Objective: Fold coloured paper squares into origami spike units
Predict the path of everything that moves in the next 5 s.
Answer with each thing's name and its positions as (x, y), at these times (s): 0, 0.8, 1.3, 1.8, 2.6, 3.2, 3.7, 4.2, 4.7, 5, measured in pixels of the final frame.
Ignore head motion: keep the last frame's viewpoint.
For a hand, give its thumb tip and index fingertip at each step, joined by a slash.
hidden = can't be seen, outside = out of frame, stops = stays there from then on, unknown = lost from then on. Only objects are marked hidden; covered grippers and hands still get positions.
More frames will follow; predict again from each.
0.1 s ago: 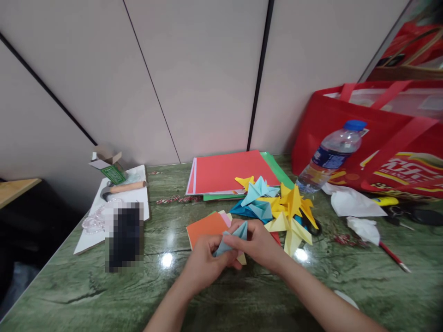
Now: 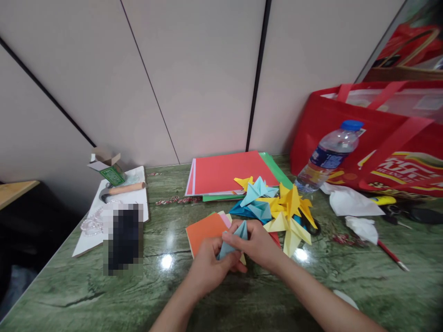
light blue origami unit: (235, 240) (235, 237) (222, 223) (224, 216) (258, 195) stops
orange paper square: (205, 231) (205, 231) (205, 231) (205, 231) (216, 234) (216, 237) (228, 208) (224, 225) stops
left hand: (244, 251)/(244, 262) (247, 246)/(245, 254) (234, 234)/(236, 242) (230, 230)/(235, 240) (217, 260)/(217, 239) (207, 249)/(214, 251) (208, 227)/(186, 197) (220, 228)/(214, 216) (218, 226)/(215, 217) (218, 226)/(215, 218)
right hand: (223, 235)/(233, 244) (237, 210)/(233, 218) (231, 217)/(233, 230) (228, 221)/(230, 222) (234, 223)/(227, 220) (243, 237)/(226, 226) (233, 219)/(232, 216) (229, 224)/(235, 200) (231, 223)/(233, 213) (231, 223)/(232, 212)

